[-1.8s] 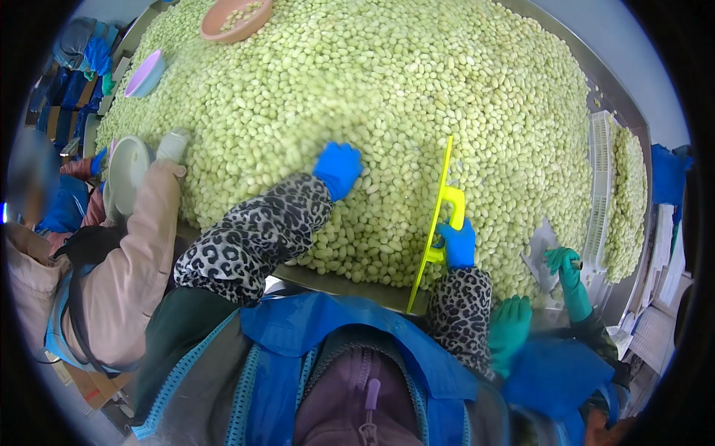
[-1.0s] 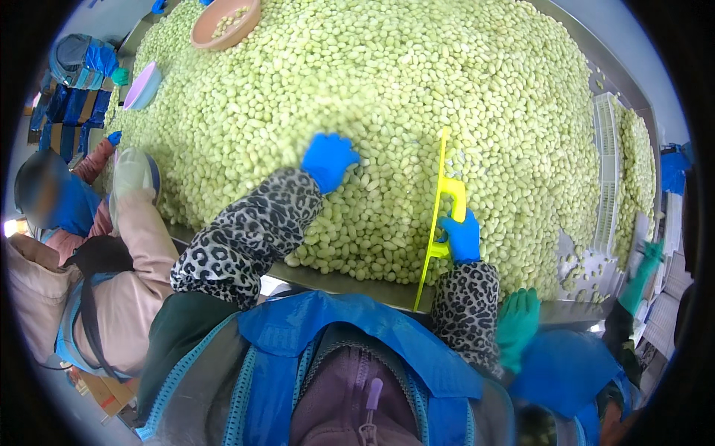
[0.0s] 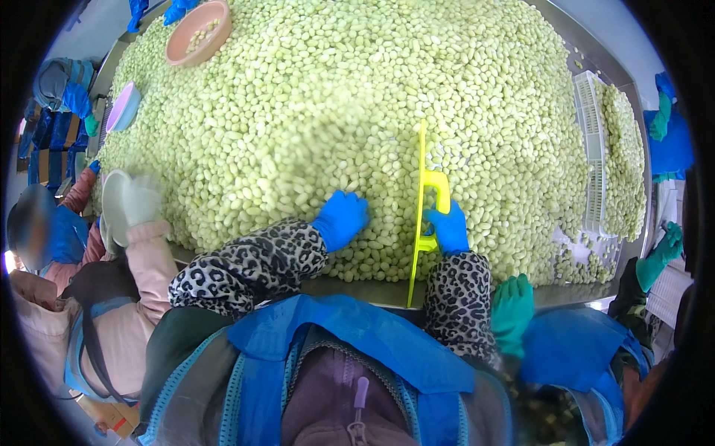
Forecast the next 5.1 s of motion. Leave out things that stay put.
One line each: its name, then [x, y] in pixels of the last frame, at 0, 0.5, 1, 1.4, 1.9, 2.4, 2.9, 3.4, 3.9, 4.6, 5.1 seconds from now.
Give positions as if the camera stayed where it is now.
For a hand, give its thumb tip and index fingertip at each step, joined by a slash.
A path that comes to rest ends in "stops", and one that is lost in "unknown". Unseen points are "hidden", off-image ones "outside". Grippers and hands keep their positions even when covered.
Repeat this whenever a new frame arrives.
yellow plastic trowel: [426, 212] [431, 206] [430, 208] [430, 207] [427, 206] [428, 206] [432, 208] [434, 206] [437, 202] [441, 109] [327, 212]
pale green bean: hidden hidden hidden [349, 198] [331, 174] [314, 151] [299, 131] hidden hidden hidden hidden
left hand: [353, 220]/[355, 219] [345, 215]/[346, 212] [356, 224]/[364, 216] [342, 194]/[359, 185] [367, 155]/[368, 156] [384, 167]/[387, 164] [308, 111]/[316, 112] [318, 114]/[318, 114] [188, 30]/[189, 37] [264, 156]/[266, 178] [221, 168]/[230, 198]
right hand: [426, 212]/[432, 204] [433, 207]/[439, 202] [432, 208]/[438, 201] [431, 208]/[438, 200] [431, 206]/[438, 200] [430, 207]/[439, 202] [433, 208]/[440, 203] [434, 208]/[440, 200] [436, 209]/[442, 200] [443, 111]/[446, 109] [338, 211]/[344, 193]

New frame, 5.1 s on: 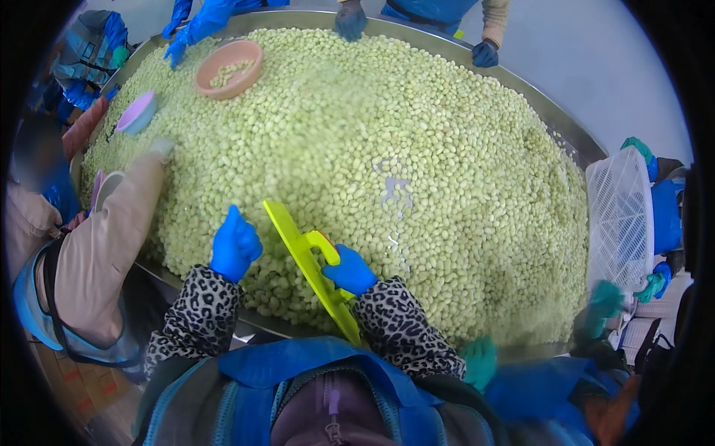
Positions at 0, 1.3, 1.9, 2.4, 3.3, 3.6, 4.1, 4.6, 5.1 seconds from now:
yellow plastic trowel: [314, 268] [355, 246] [423, 260] [430, 248] [398, 261] [397, 259] [464, 232] [456, 178] [350, 250]
left hand: [232, 206]/[234, 236] [250, 298]/[260, 294] [253, 293]/[259, 286] [242, 286]/[246, 275] [306, 221]/[301, 213] [278, 168]/[275, 164] [287, 196]/[290, 191] [276, 273]/[280, 265] [292, 269]/[297, 261]
right hand: [325, 268]/[331, 253] [358, 243]/[357, 232] [436, 264]/[453, 244] [440, 245]/[450, 230] [406, 257]/[413, 247] [404, 255]/[413, 245] [472, 228]/[476, 228] [457, 181]/[464, 179] [373, 254]/[378, 237]

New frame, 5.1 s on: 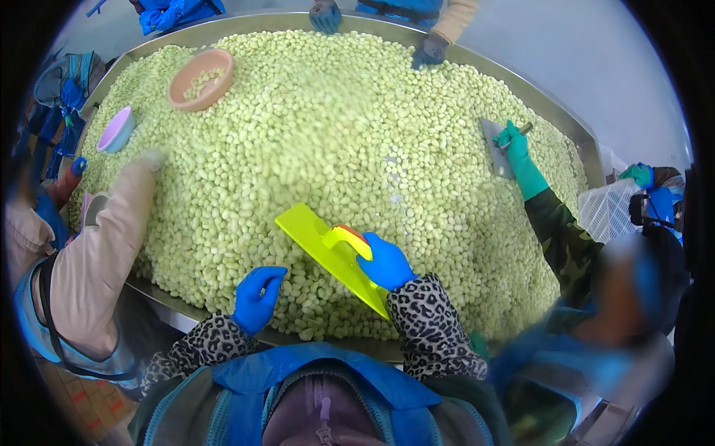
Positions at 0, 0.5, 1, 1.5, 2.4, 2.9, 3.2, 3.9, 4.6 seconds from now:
yellow plastic trowel: [335, 255] [489, 222] [445, 211] [340, 295] [440, 273] [434, 279] [436, 276] stops
left hand: [278, 281]/[282, 272] [252, 308]/[256, 299] [253, 309]/[257, 296] [248, 304]/[253, 293] [352, 275]/[355, 269] [377, 260]/[381, 257] stops
right hand: [358, 257]/[362, 240] [490, 225]/[499, 228] [452, 213]/[459, 205] [363, 292]/[369, 274] [443, 276]/[451, 269] [434, 279]/[442, 273] [436, 277]/[444, 272] [437, 273]/[444, 269] [440, 271]/[450, 269]

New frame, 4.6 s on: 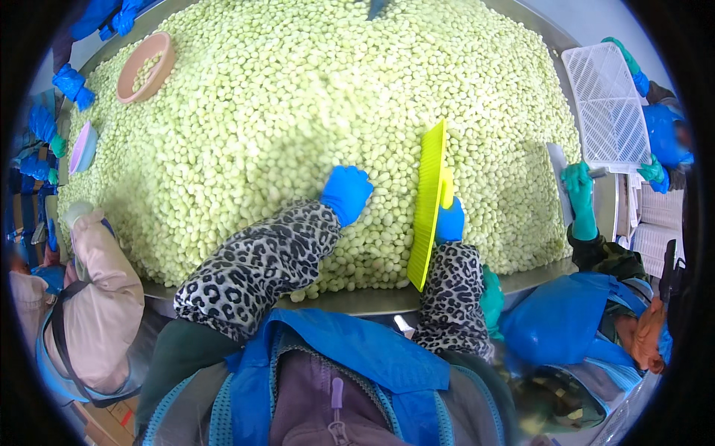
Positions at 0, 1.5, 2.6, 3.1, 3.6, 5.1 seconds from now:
handful of pale green beans: hidden [314, 229] [319, 231] [303, 222] [292, 209] [284, 225]
left hand: [363, 197]/[363, 194] [320, 216]/[333, 213] [310, 211]/[333, 219] [304, 199]/[321, 202] [284, 192]/[307, 190] [270, 201]/[296, 201]
right hand: [431, 201]/[442, 197] [385, 217]/[390, 216] [364, 189]/[377, 183] [355, 187]/[362, 184] [374, 129]/[385, 125] [317, 158]/[314, 147]

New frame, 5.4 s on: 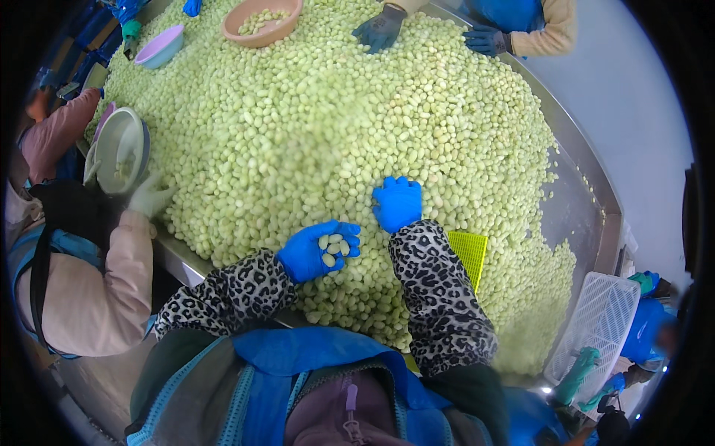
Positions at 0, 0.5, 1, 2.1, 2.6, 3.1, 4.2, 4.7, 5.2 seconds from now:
yellow plastic trowel: [464, 268] [464, 268] [464, 268] [449, 293] [442, 297] [437, 298] [431, 277] [415, 258] [485, 294]
handful of pale green beans: [333, 248] [332, 235] [277, 80] hidden hidden hidden hidden hidden hidden
left hand: [332, 220]/[356, 231] [328, 207]/[354, 216] [282, 68]/[287, 63] [288, 71]/[290, 65] [284, 9]/[276, 1] [397, 113]/[401, 105] [296, 88]/[290, 79] [267, 264]/[263, 248] [273, 286]/[270, 272]
right hand: [377, 206]/[380, 195] [372, 205]/[374, 194] [424, 222]/[431, 206] [466, 282]/[466, 278] [439, 295]/[449, 287] [439, 291]/[446, 285] [423, 283]/[432, 274] [405, 242]/[409, 231] [481, 262]/[481, 258]

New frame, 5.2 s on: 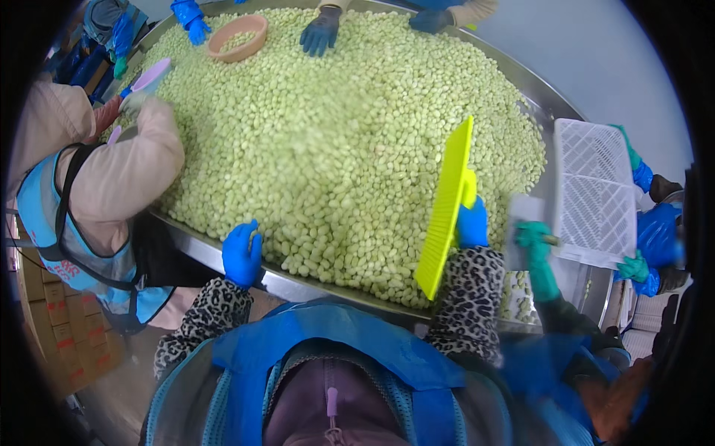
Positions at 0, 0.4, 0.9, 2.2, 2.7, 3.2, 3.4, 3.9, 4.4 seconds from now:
yellow plastic trowel: [448, 207] [435, 224] [412, 232] [437, 236] [389, 227] [385, 226] [396, 225] [396, 229] [433, 221]
left hand: [259, 237]/[255, 223] [257, 235]/[254, 223] [266, 244]/[266, 230] [410, 185]/[416, 183] [313, 131]/[316, 133] [270, 36]/[263, 38] [333, 103]/[333, 101] [362, 120]/[356, 119] [276, 55]/[271, 44]
right hand: [451, 195]/[452, 194] [438, 217]/[447, 211] [413, 223]/[420, 219] [439, 233]/[450, 229] [394, 225]/[406, 216] [387, 228]/[400, 217] [398, 226]/[410, 216] [398, 229]/[410, 221] [436, 213]/[445, 209]

